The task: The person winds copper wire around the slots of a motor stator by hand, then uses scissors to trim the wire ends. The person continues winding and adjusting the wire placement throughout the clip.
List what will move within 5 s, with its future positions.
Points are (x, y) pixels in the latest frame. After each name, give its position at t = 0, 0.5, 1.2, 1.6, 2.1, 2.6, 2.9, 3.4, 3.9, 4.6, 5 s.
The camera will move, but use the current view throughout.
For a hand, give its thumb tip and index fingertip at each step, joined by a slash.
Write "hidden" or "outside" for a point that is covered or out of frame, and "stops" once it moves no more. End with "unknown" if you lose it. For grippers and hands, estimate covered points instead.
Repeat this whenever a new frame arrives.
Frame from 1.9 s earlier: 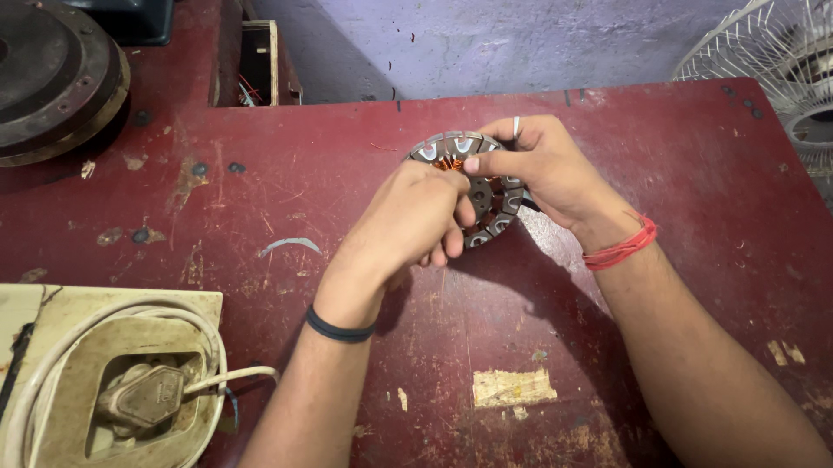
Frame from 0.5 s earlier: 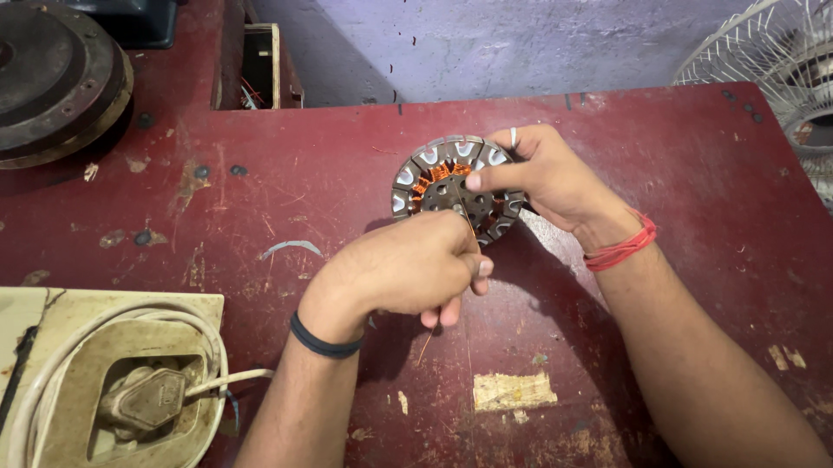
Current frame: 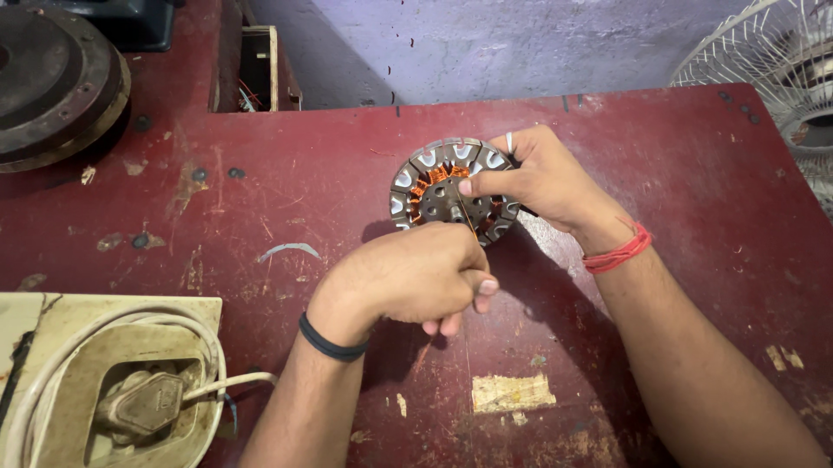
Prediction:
round motor stator with copper coils: (454, 194) (451, 191) (450, 192) (449, 192) (448, 190) (452, 195) (452, 195) (438, 195) (454, 185) (460, 179) (462, 173)
thin copper wire strand: (471, 226) (471, 217) (471, 216) (468, 215) (469, 237) (442, 199) (454, 219) (472, 250) (460, 203) (441, 133) (445, 139)
left hand: (498, 283)/(476, 311) (512, 284)/(485, 313) (511, 285)/(485, 314) (509, 284)/(483, 313) (497, 272)/(457, 302) (460, 230)/(424, 254) (471, 283)/(471, 293) (482, 311)/(487, 335) outside (430, 96)/(445, 137) (431, 97)/(442, 139)
right hand: (466, 189)/(460, 183) (461, 187)/(454, 179) (460, 188)/(453, 180) (459, 186)/(452, 179) (461, 187)/(452, 178) (459, 190)/(453, 165) (461, 192)/(439, 151) (453, 194)/(439, 181) (473, 186)/(459, 175) (473, 164)/(467, 154) (470, 150)/(470, 107)

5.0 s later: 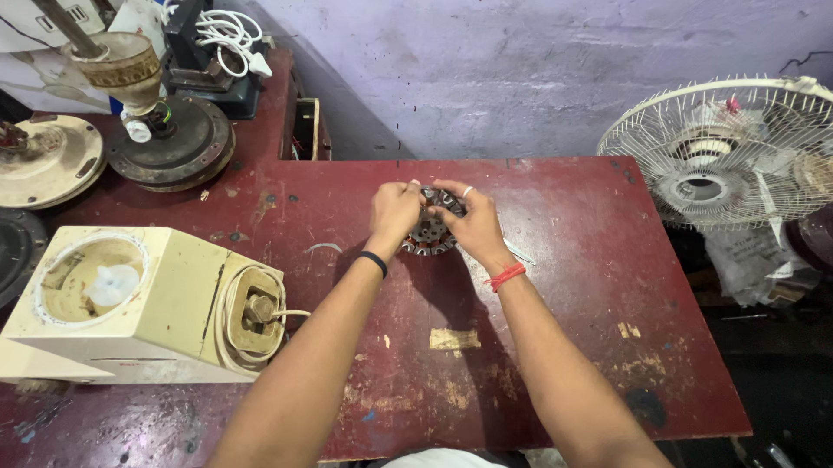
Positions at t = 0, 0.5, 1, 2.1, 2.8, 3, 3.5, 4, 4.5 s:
thin copper wire strand: (423, 202) (423, 209) (430, 212) (423, 219) (428, 233) (427, 231) (406, 291) (423, 231) (421, 237)
left hand: (415, 180)/(422, 201) (415, 193)/(427, 213) (425, 201)/(430, 221) (414, 218)/(416, 216) (415, 235)/(424, 234) (418, 242)/(426, 241) (401, 307)/(410, 306) (421, 224)/(428, 230) (411, 237)/(424, 241)
right hand: (435, 209)/(435, 186) (426, 214)/(427, 189) (429, 219)/(425, 187) (431, 217)/(429, 203) (430, 216)/(433, 206) (431, 216)/(433, 206) (433, 212)/(434, 208) (426, 208)/(429, 195) (428, 208)/(437, 184)

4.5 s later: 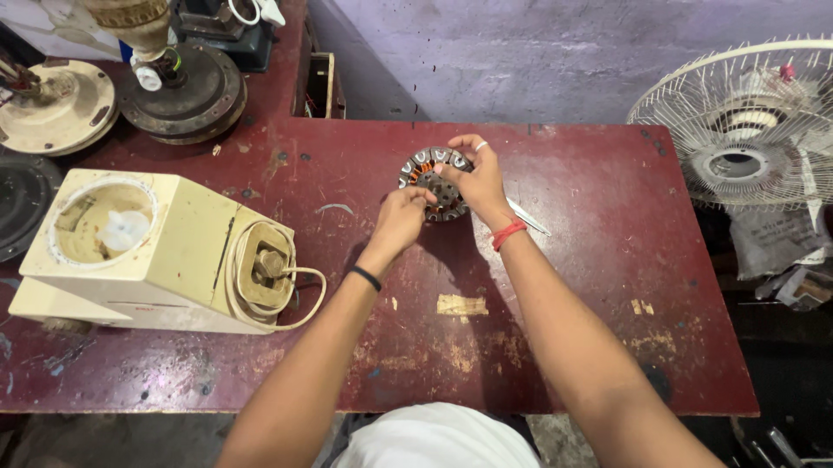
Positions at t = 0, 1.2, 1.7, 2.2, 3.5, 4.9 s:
round motor stator with copper coils: (436, 183) (439, 206) (436, 205) (433, 204) (445, 206) (436, 203)
thin copper wire strand: (429, 199) (430, 199) (428, 233) (416, 194) (435, 187) (435, 224)
left hand: (420, 199)/(433, 204) (427, 196)/(425, 210) (417, 240)/(424, 241) (413, 193)/(417, 198) (427, 171)/(435, 190) (425, 225)/(437, 229)
right hand: (438, 169)/(449, 145) (438, 191)/(449, 171) (439, 192)/(441, 184) (446, 200)/(433, 193) (440, 195)/(436, 167) (442, 200)/(442, 182)

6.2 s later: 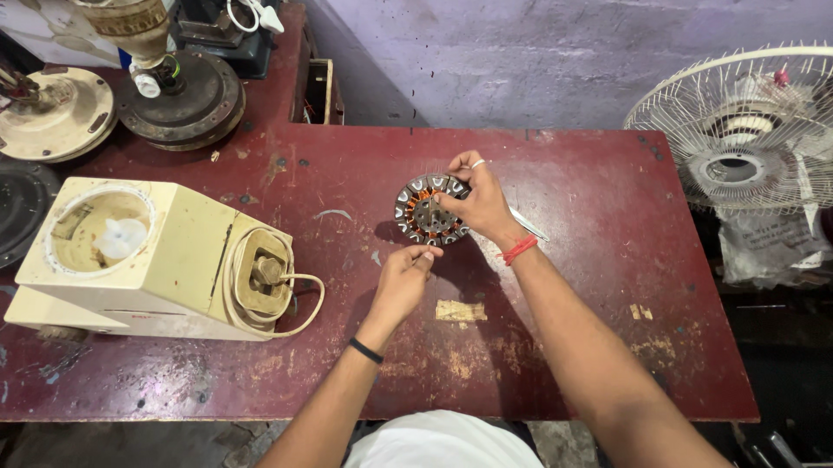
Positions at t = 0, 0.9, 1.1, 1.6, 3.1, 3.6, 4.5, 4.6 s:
thin copper wire strand: (432, 239) (432, 214) (429, 234) (419, 302) (433, 206) (401, 306) (425, 202) (412, 275)
left hand: (429, 255)/(442, 256) (420, 223)/(430, 222) (420, 243)/(433, 243) (406, 322)/(420, 323) (421, 215)/(430, 214) (392, 315)/(401, 311) (433, 236)/(397, 177) (430, 237)/(400, 177)
right hand: (436, 198)/(451, 169) (439, 198)/(455, 176) (438, 196)/(453, 177) (441, 195)/(455, 178) (439, 193)/(455, 176) (440, 193)/(454, 178) (437, 193)/(450, 196) (423, 198)/(441, 202)

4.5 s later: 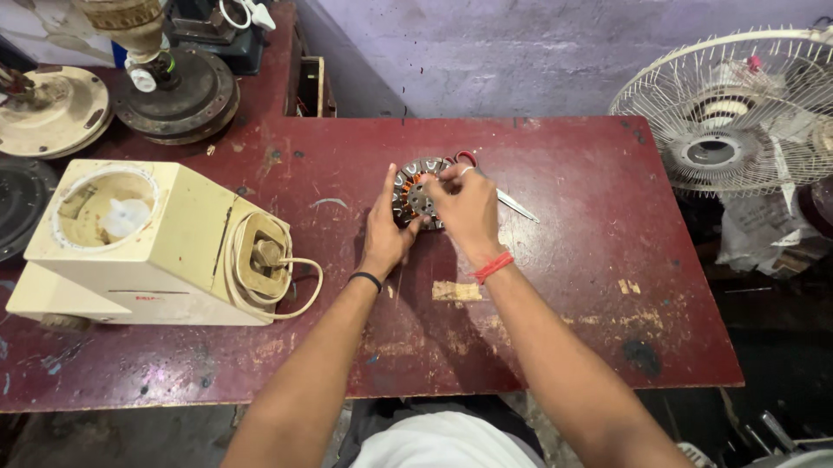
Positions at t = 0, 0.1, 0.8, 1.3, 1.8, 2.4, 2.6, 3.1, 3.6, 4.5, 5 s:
thin copper wire strand: (418, 186) (407, 258) (412, 278) (422, 216) (414, 228) (410, 304) (413, 279) (420, 225) (422, 175) (429, 166) (423, 174)
left hand: (427, 221)/(390, 162) (424, 221)/(392, 162) (428, 219)/(394, 163) (422, 220)/(392, 165) (424, 220)/(393, 164) (429, 221)/(395, 165) (428, 222)/(394, 165) (412, 227)/(424, 231) (417, 160)/(413, 161) (424, 159)/(414, 151) (419, 169)/(412, 162)
right hand: (429, 176)/(442, 179) (416, 181)/(433, 185) (389, 350)/(401, 351) (423, 214)/(422, 218) (404, 234)/(406, 238) (401, 405)/(399, 401) (412, 290)/(414, 285) (435, 201)/(418, 179) (441, 186)/(438, 174) (439, 179)/(440, 154) (435, 178)/(437, 152)

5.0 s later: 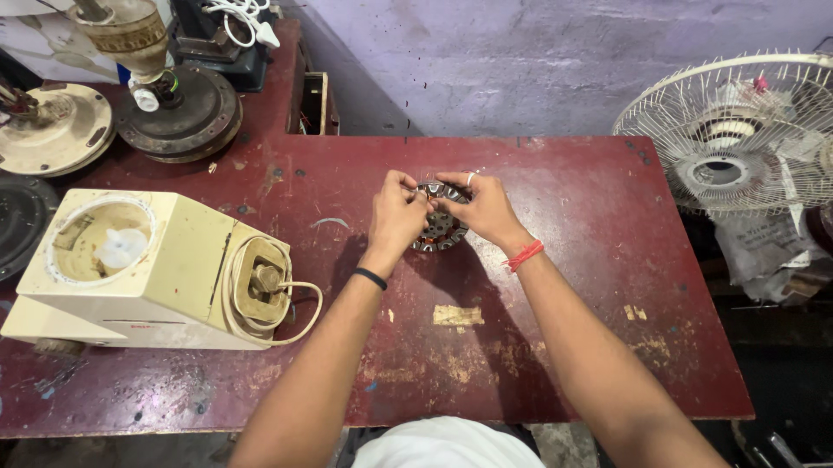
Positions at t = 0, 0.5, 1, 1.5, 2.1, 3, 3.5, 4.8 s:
thin copper wire strand: (424, 198) (424, 200) (423, 217) (423, 228) (425, 234) (423, 220) (423, 231) (425, 234)
left hand: (420, 193)/(413, 186) (421, 195)/(412, 191) (418, 221)/(420, 218) (414, 239)/(422, 238) (414, 243)/(424, 245) (420, 225)/(425, 224) (416, 242)/(424, 245) (415, 251)/(426, 252)
right hand: (437, 202)/(438, 176) (436, 208)/(432, 188) (436, 210)/(432, 199) (430, 215)/(430, 197) (430, 214)/(431, 196) (431, 210)/(443, 174) (434, 206)/(453, 180) (438, 209)/(456, 189)

